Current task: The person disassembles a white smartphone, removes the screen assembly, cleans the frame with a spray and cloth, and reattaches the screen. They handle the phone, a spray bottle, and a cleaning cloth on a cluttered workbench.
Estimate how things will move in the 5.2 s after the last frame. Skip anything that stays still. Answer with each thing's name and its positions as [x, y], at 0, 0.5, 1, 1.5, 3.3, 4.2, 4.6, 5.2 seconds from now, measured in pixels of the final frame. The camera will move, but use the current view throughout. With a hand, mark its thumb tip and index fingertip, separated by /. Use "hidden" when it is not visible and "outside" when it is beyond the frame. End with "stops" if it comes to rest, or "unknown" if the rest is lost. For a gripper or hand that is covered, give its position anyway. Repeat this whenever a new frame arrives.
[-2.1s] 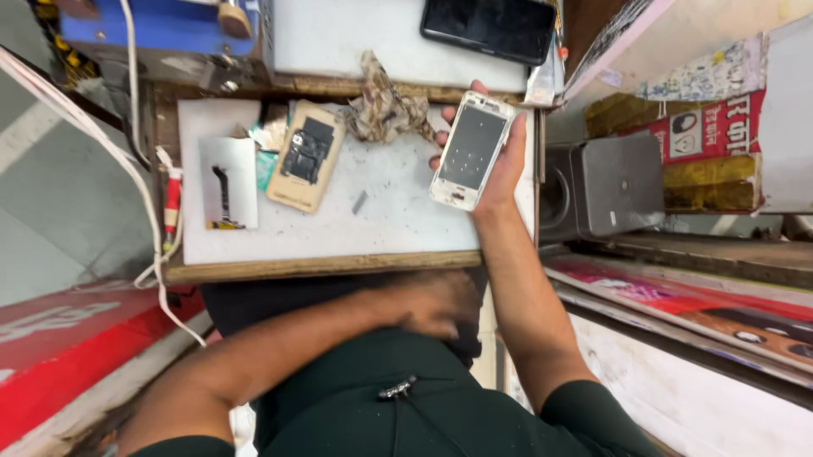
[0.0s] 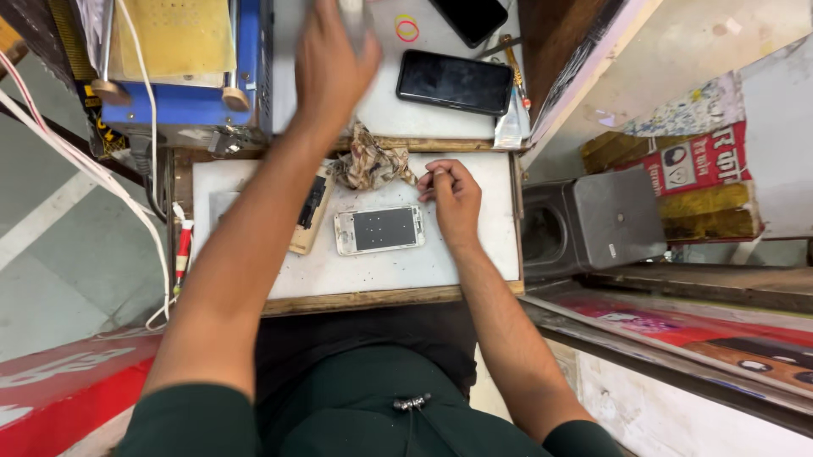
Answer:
clear spray bottle: hidden [309, 287] [319, 307] [322, 294] hidden hidden hidden hidden
stained cleaning cloth: [371, 161] [371, 161] [371, 161] [371, 161] [371, 161] [360, 243] [427, 230] [410, 211]
right hand: [437, 162]/[425, 162] [442, 169]/[430, 168] [439, 172]/[427, 170] [447, 171]/[434, 168] [473, 160]/[461, 156] [412, 256]/[408, 193] [420, 257]/[412, 193] [419, 257]/[422, 191]

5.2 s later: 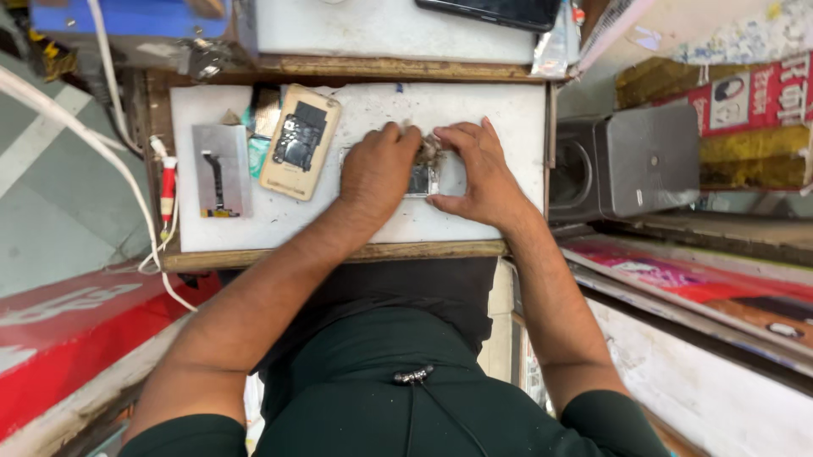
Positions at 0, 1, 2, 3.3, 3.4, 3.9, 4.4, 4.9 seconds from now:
stained cleaning cloth: [423, 150] [369, 176] [340, 164] [375, 131] [333, 97] [357, 129] [364, 66] [444, 161]
left hand: [408, 151]/[408, 137] [357, 197]/[359, 183] [339, 194]/[340, 179] [370, 158]/[377, 153] [321, 108]/[322, 104] [344, 153]/[347, 147] [338, 84]/[343, 64] [434, 197]/[441, 188]
right hand: [431, 203]/[438, 129] [432, 204]/[436, 152] [431, 204]/[444, 168] [432, 203]/[437, 161] [431, 204]/[438, 165] [430, 206]/[440, 172] [428, 208]/[438, 172] [431, 202]/[435, 129]

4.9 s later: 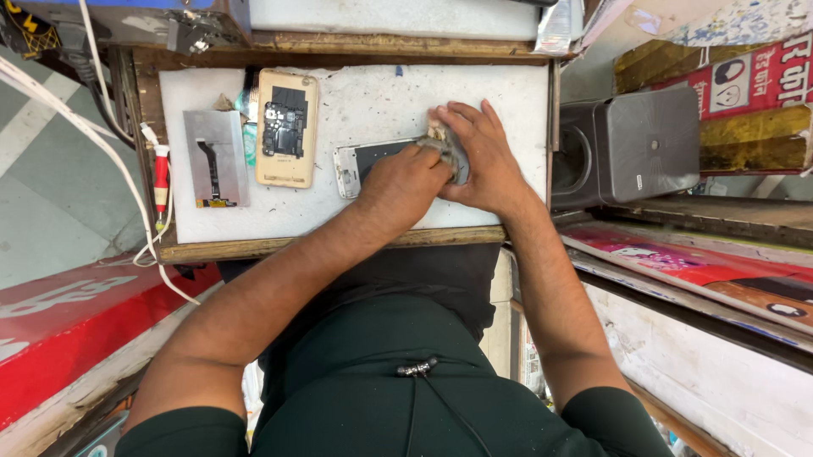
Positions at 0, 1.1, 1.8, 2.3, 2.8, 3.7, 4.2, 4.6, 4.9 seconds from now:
white phone frame: [381, 163] [376, 171] [384, 175] [392, 175] [393, 167] stops
stained cleaning cloth: [443, 146] [399, 158] [375, 108] [423, 51] stops
left hand: [434, 183]/[440, 173] [397, 204]/[408, 193] [364, 107]/[369, 91] [391, 214]/[396, 160] [398, 199]/[396, 166] stops
right hand: [431, 188]/[434, 111] [432, 187]/[417, 134] [431, 183]/[427, 156] [438, 163]/[435, 148] [435, 145]/[435, 132] stops

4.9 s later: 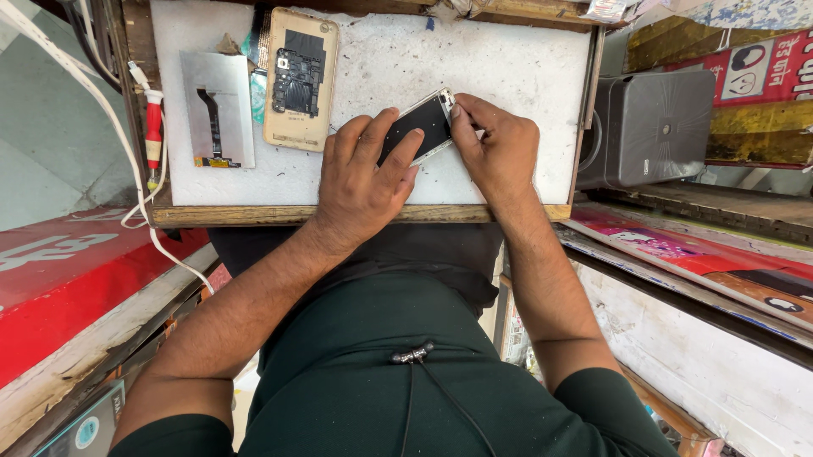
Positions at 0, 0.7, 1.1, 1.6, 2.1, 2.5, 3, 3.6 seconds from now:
white phone frame: [410, 132] [412, 131] [418, 128] [415, 138] [413, 136] [421, 138] [408, 133] [426, 145]
left hand: [412, 169]/[419, 131] [414, 166]/[420, 132] [415, 161]/[409, 115] [410, 154]/[407, 124] [407, 154]/[402, 126] [412, 156]/[409, 130] [404, 151]/[393, 125] [419, 164]/[417, 140]
right hand: [457, 110]/[458, 98] [459, 107]/[458, 94] [464, 105]/[457, 85] [452, 100]/[456, 88] [447, 104]/[453, 93] [450, 107]/[453, 102] [447, 108]/[450, 103] [459, 117]/[463, 119]

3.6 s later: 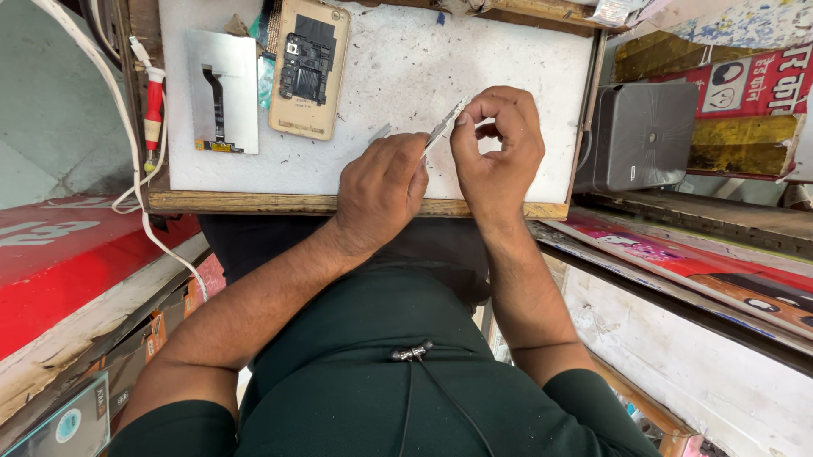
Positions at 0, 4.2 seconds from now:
white phone frame: [429, 140] [416, 121]
left hand: [421, 159]/[421, 133] [411, 138]/[402, 110]

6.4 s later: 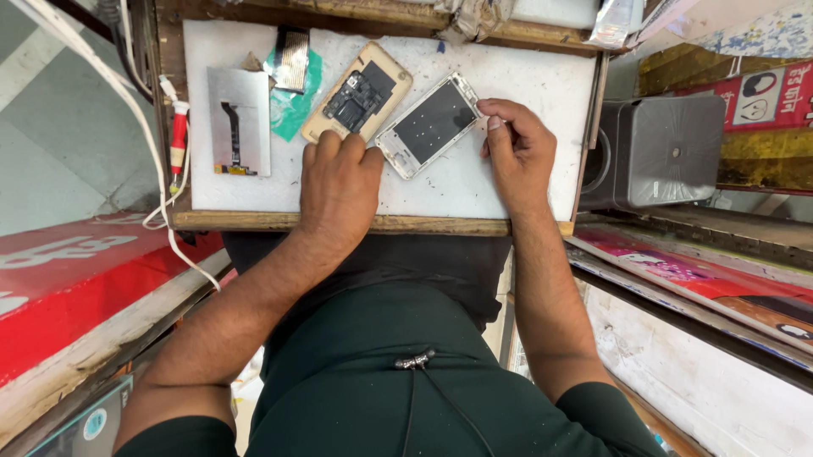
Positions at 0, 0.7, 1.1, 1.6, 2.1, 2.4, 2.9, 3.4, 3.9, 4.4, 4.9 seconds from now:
white phone frame: [429, 126] [429, 126] [429, 126] [429, 126] [429, 126] [429, 126] [452, 128] [447, 141] [443, 135] [465, 136] [469, 136]
display panel with flex cable: [240, 122] [240, 122] [240, 122] [240, 122] [250, 123] [277, 131] [406, 144] [400, 151] [340, 102] [378, 158] [381, 159]
small grey metal blade: hidden [383, 164] [270, 60] hidden hidden hidden hidden hidden hidden hidden hidden
left hand: [373, 170]/[370, 164] [376, 174]/[368, 171] [283, 59]/[271, 66] [283, 146]/[252, 116] [276, 167]/[202, 98] [287, 166]/[285, 149] [393, 162]/[404, 143] [379, 170]/[397, 148] [311, 136]/[343, 96] [386, 214]/[355, 145] [383, 213]/[351, 146]
right hand: [493, 118]/[484, 108] [488, 119]/[479, 108] [487, 119]/[477, 111] [500, 119]/[490, 109] [478, 126]/[479, 99] [472, 126]/[475, 95] [478, 123]/[486, 86] [475, 178]/[460, 80] [486, 159]/[463, 75] [525, 158]/[494, 69] [530, 162]/[501, 66]

